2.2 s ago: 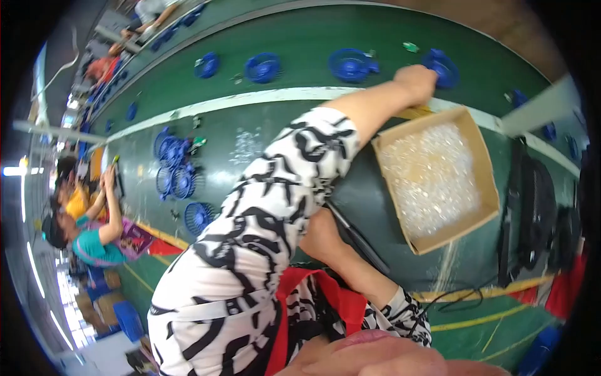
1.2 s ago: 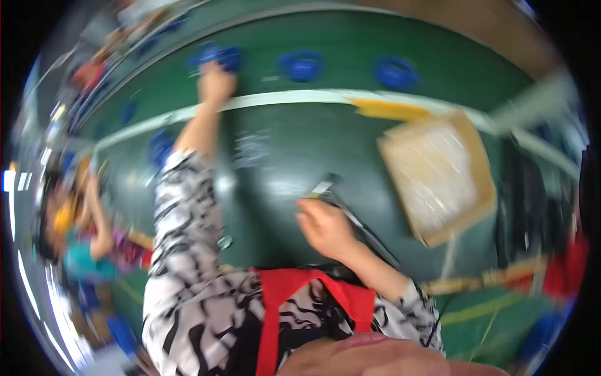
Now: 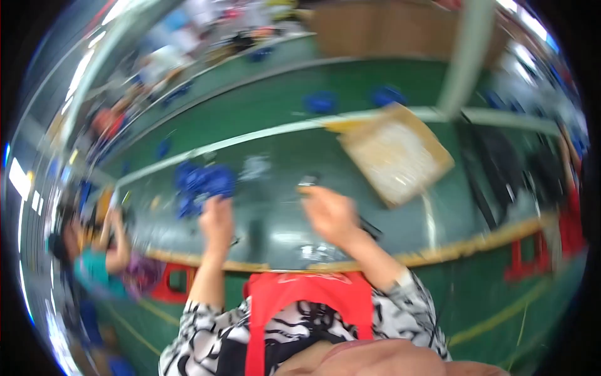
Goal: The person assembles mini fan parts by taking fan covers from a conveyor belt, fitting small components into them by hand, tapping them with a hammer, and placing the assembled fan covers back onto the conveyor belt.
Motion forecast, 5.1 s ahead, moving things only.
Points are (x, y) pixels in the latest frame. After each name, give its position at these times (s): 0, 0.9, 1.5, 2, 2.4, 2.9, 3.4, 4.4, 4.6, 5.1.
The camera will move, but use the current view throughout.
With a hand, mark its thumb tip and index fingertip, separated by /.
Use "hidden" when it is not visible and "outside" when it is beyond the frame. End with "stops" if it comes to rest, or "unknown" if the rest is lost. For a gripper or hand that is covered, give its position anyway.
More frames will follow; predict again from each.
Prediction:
blue fan cover with wired circuit board: (216, 182) (260, 208) (258, 201) (274, 216) (265, 212) (265, 211) (254, 198) (272, 218) (269, 222) (290, 244)
left hand: (226, 203)/(221, 197) (276, 231)/(269, 221) (255, 217)/(256, 210) (293, 219)/(284, 218) (243, 223)/(244, 211) (279, 236)/(272, 218) (269, 217)/(257, 199) (271, 210)/(271, 206) (264, 202)/(268, 203) (289, 219)/(292, 222)
right hand: (308, 206)/(307, 195) (354, 230)/(354, 226) (355, 227)/(353, 225) (350, 230)/(350, 227) (362, 220)/(363, 214) (290, 232)/(291, 224) (278, 219)/(278, 221) (312, 196)/(309, 203) (459, 161)/(433, 167) (287, 211)/(282, 201)

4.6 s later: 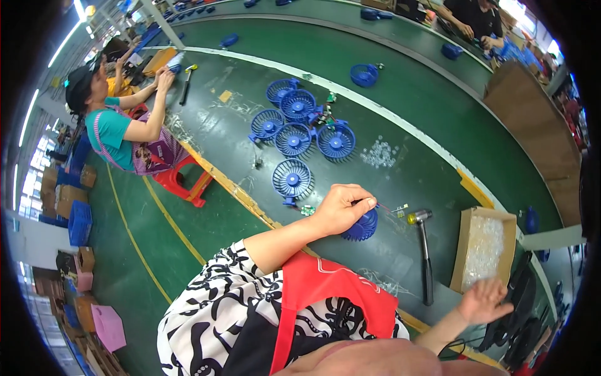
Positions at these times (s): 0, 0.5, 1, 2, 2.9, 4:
hammer with yellow tip and black handle: (424, 254) (424, 254) (424, 254) (424, 254) (421, 234) (445, 248)
blue fan cover with wired circuit board: (358, 221) (353, 249) (350, 246) (358, 231) (364, 220) (359, 225)
left hand: (372, 204)/(372, 204) (376, 231)/(373, 233) (374, 228)/(372, 232) (383, 212)/(374, 217) (431, 285)/(463, 283) (369, 246)/(362, 196)
right hand: (512, 306)/(500, 296) (388, 232)/(392, 219) (381, 234)/(382, 231) (405, 223)/(408, 218) (420, 235)/(426, 234) (415, 238)/(426, 222)

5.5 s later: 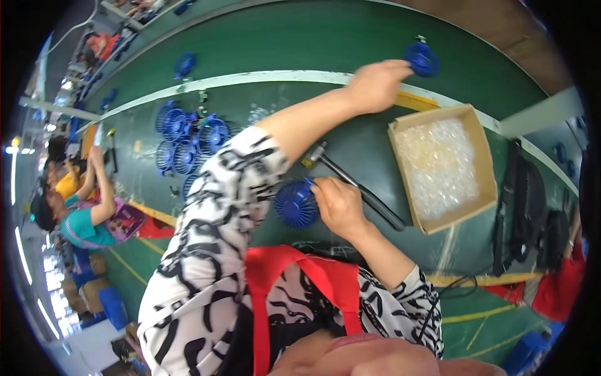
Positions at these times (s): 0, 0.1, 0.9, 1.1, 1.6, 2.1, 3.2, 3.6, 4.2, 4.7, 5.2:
blue fan cover with wired circuit board: (298, 204) (301, 209) (305, 205) (310, 200) (311, 202) (320, 204) (325, 214) (323, 211) (317, 207) stops
blue fan cover with wired circuit board: (423, 59) (427, 60) (201, 76) (191, 104) stops
left hand: (397, 84)/(409, 71) (415, 85)/(429, 70) (219, 90)/(215, 88) (205, 110)/(200, 106) (262, 102)/(259, 100) (287, 160)/(291, 153) (309, 189)/(314, 185) (318, 185)/(324, 182) (311, 179)/(318, 183) (316, 177)/(320, 185) (323, 177)/(323, 187)
right hand: (314, 189)/(318, 186) (316, 191)/(321, 190) (319, 188)/(322, 185) (322, 184)/(326, 183) (321, 187)/(326, 186) (327, 186)/(326, 185) (325, 189)/(324, 191) (325, 188)/(324, 190) (330, 190)/(330, 189) stops

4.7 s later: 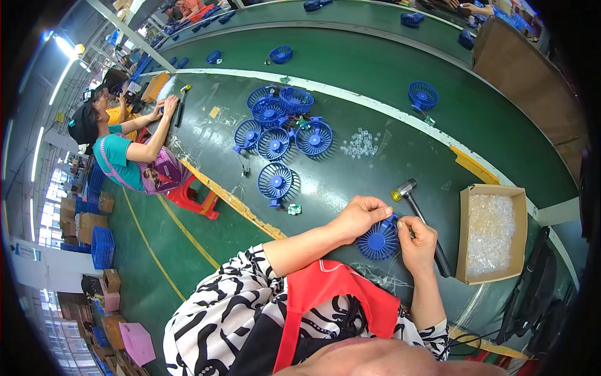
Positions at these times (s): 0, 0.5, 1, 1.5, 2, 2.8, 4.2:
blue fan cover with wired circuit board: (377, 238) (375, 239) (408, 108) (497, 163) stops
blue fan cover with wired circuit board: (296, 100) (296, 100) (296, 100) (288, 94) (291, 68) (395, 192) (391, 241)
left hand: (391, 210)/(390, 218) (398, 212)/(393, 221) (406, 117)/(406, 99) (282, 104)/(287, 93) (299, 83)/(293, 73) (399, 202)/(395, 198) (368, 233)/(388, 222)
right hand: (401, 224)/(402, 223) (402, 224)/(402, 223) (396, 225)/(398, 214) (396, 222)/(399, 222) (478, 300)/(480, 296) (516, 327)/(517, 330) (399, 256)/(400, 250)

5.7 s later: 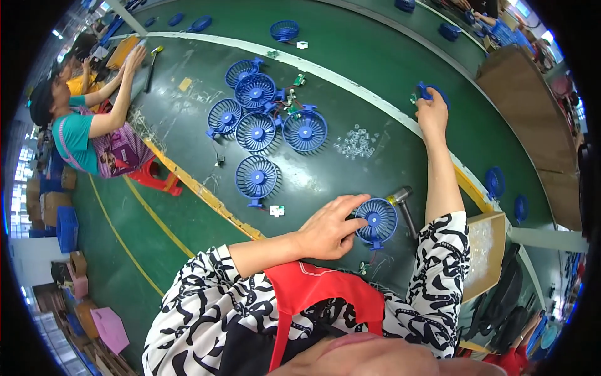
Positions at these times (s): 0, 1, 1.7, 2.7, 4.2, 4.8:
blue fan cover with wired circuit board: (375, 221) (378, 227) (377, 219) (355, 191) (344, 250) (344, 225)
blue fan cover with wired circuit board: (435, 97) (481, 138) stops
blue fan cover with wired circuit board: (285, 31) (310, 44) (285, 109) stops
left hand: (350, 234)/(365, 223) (367, 252)/(365, 238) (365, 251)/(367, 235) (354, 221)/(360, 201) (357, 221)/(358, 225) (373, 204)/(362, 208)
right hand: (418, 100)/(423, 89) (316, 61)/(323, 56) (344, 140)/(348, 119) (360, 226)/(359, 225) (373, 238)/(373, 236) (402, 223)/(411, 214)

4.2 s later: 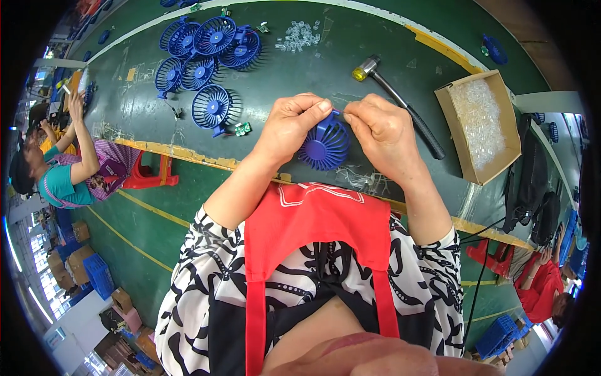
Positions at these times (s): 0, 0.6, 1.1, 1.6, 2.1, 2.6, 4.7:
hammer with yellow tip and black handle: (400, 102) (393, 97) (377, 105) (384, 109) (401, 109) stops
blue fan cover with wired circuit board: (324, 143) (322, 123) (316, 116) (319, 116) (318, 122) (339, 121) (364, 11)
left hand: (326, 107)/(332, 113) (344, 91)/(334, 99) (337, 137)/(305, 83) (336, 137)/(302, 82) (334, 143)/(298, 85) (344, 128)/(333, 85) (376, 23)/(362, 15)
right hand: (351, 117)/(349, 114) (384, 99)/(389, 87) (376, 121)/(380, 104) (383, 123)/(384, 103) (355, 104)/(355, 97) (359, 103)/(355, 104) (350, 106)/(350, 97)

